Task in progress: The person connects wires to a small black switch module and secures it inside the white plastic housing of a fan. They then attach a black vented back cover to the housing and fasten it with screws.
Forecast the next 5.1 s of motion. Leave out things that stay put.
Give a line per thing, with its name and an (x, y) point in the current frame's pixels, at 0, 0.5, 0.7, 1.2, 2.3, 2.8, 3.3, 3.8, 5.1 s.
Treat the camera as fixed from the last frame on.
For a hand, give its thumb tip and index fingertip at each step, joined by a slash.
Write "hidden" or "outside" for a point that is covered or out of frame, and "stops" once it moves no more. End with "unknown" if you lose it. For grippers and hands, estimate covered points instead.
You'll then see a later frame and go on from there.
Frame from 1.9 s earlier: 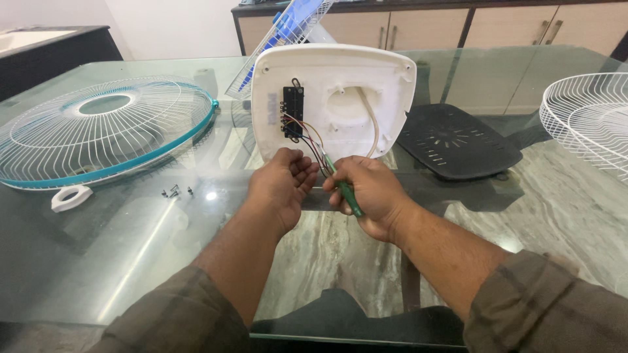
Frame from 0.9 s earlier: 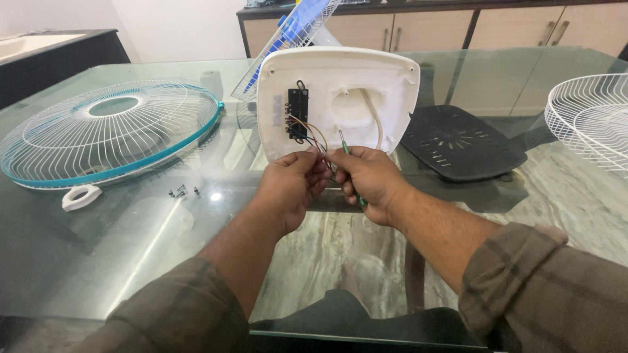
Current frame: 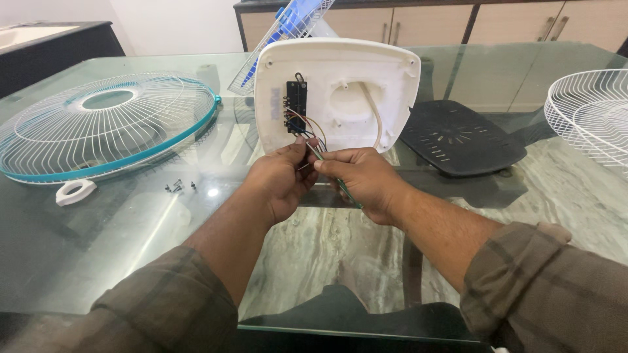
green-handled screwdriver: (334, 175) (337, 176) (337, 174) (341, 176) (345, 161) (351, 106) (342, 90) (340, 92) (335, 121)
bundle of coloured wires: (320, 145) (322, 145) (322, 144) (322, 154) (319, 152) (326, 162) stops
left hand: (300, 140)/(315, 144) (301, 139)/(315, 143) (303, 141)/(317, 142) (298, 144)/(304, 141) (317, 152)/(329, 164) (282, 111)/(277, 87) (290, 117)/(298, 77) (294, 117)/(301, 74) (288, 114)/(279, 83)
right hand: (318, 165)/(310, 166) (318, 166)/(311, 168) (317, 165)/(312, 168) (328, 155)/(327, 165) (327, 164)/(330, 164) (318, 96)/(321, 103) (309, 84)/(312, 89) (307, 86)/(310, 89) (323, 94)/(324, 103)

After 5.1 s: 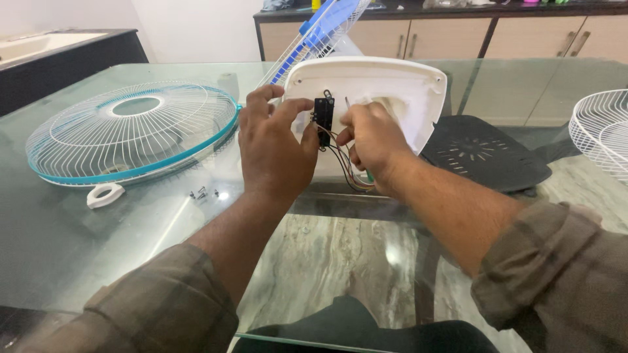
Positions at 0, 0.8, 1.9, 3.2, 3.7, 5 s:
green-handled screwdriver: (357, 139) (342, 127) (343, 126) (339, 130) (340, 136) (329, 146)
left hand: (312, 132)/(305, 102) (317, 112)/(293, 76) (310, 115)/(291, 77) (316, 114)/(289, 79) (316, 117)/(290, 77) (326, 119)/(328, 130)
right hand: (347, 113)/(346, 121) (344, 134)/(337, 122) (344, 133)/(339, 123) (337, 129)/(336, 138) (341, 122)/(334, 130) (326, 149)/(316, 147)

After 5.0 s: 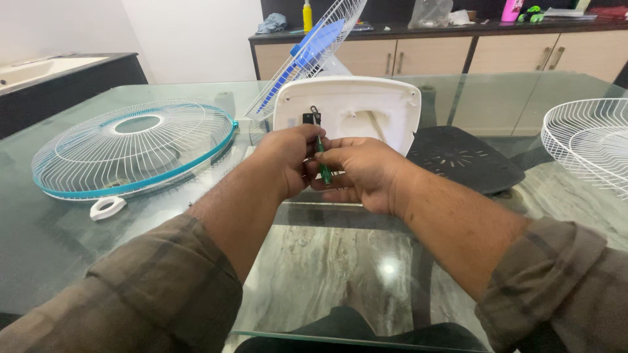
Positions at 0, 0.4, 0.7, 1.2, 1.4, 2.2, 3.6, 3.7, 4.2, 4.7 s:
green-handled screwdriver: (322, 153) (323, 155) (319, 153) (310, 148) (314, 147) (315, 142) stops
left hand: (319, 127)/(321, 138) (317, 128)/(320, 139) (318, 131)/(325, 142) (315, 145)/(322, 152) (312, 143)/(325, 148) (320, 133)/(325, 146) (312, 134)/(324, 141) (309, 133)/(324, 138) (311, 131)/(323, 134) (312, 129)/(318, 137)
right hand: (319, 155)/(310, 154) (322, 157)/(312, 159) (321, 152)/(315, 156) (358, 143)/(367, 135) (401, 122)/(431, 106) (410, 131)/(413, 114) (408, 135)/(404, 131) (408, 136)/(403, 133) (408, 138)/(405, 131) (409, 137)/(406, 136)

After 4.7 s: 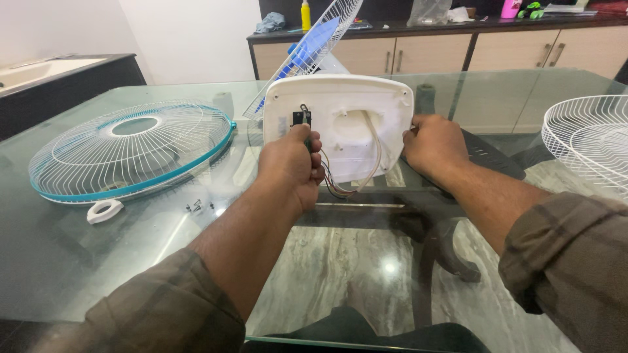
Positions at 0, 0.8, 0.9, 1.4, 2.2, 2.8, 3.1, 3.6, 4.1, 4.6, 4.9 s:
green-handled screwdriver: (307, 139) (308, 124) (309, 126) (307, 121) (312, 144) (265, 191) (166, 187) (151, 211) (139, 219) stops
bundle of coloured wires: (339, 191) (339, 191) (339, 191) (339, 191) (339, 191) (339, 191) (339, 191) (319, 190) (337, 191) (349, 174) (349, 169)
left hand: (309, 127)/(315, 135) (303, 123)/(314, 136) (302, 125)/(320, 131) (310, 131)/(315, 137) (314, 151)/(306, 156) (269, 192)/(268, 189) (168, 191)/(168, 186) (149, 222)/(152, 202) (249, 171)/(225, 145) (280, 170)/(273, 152) (281, 173)/(271, 141)
right hand: (406, 135)/(404, 133) (404, 138)/(404, 139) (405, 137)/(404, 138) (406, 138)/(403, 141) (399, 149)/(416, 135) (327, 219)/(332, 209) (328, 216)/(335, 213) (331, 215)/(336, 212) (357, 182)/(362, 184) (370, 152)/(365, 148) (365, 140)/(359, 139)

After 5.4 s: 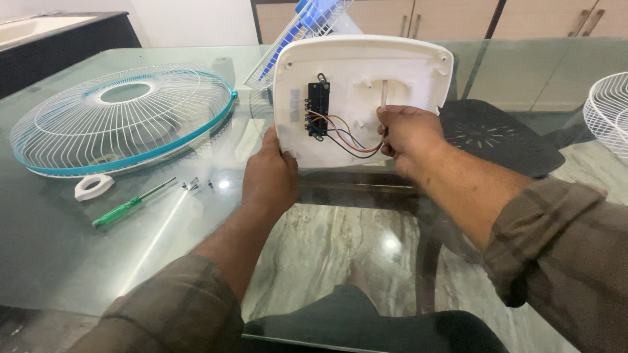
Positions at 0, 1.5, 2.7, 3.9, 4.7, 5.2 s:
black vented back cover: (491, 137) (490, 136) (402, 217) (334, 116) (351, 156) (363, 167)
bundle of coloured wires: (361, 151) (351, 158) stops
left hand: (287, 154)/(277, 121) (277, 156)/(246, 139) (327, 208)/(304, 181) (301, 183)/(299, 159) (286, 172)/(283, 165) (286, 180)/(282, 173)
right hand: (378, 109)/(377, 114) (417, 159)/(431, 140) (416, 180)/(457, 172) (371, 178)/(372, 174) (410, 148)/(411, 130) (410, 171)/(412, 164)

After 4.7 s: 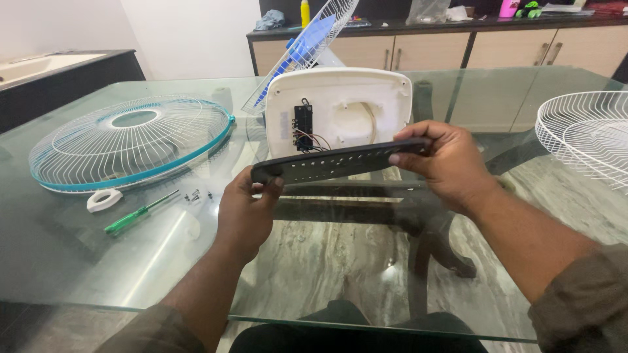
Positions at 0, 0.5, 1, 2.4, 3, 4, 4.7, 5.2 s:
black vented back cover: (339, 163) (351, 173) (350, 182) (343, 146) (345, 135) (344, 122) stops
fan with white plastic housing: (338, 120) (338, 120) (338, 120) (338, 120) (338, 120) (343, 67) stops
left hand: (284, 182)/(281, 176) (284, 190)/(280, 183) (284, 189)/(282, 176) (283, 156)/(269, 150) (289, 151)/(270, 143) (289, 157)/(255, 111) (285, 146)/(265, 119) (285, 148)/(277, 140)
right hand: (395, 159)/(395, 142) (396, 180)/(398, 173) (398, 182)/(398, 173) (434, 101)/(373, 138) (383, 162)/(386, 156) (391, 150)/(412, 139) (395, 146)/(393, 149) (396, 145)/(394, 151)

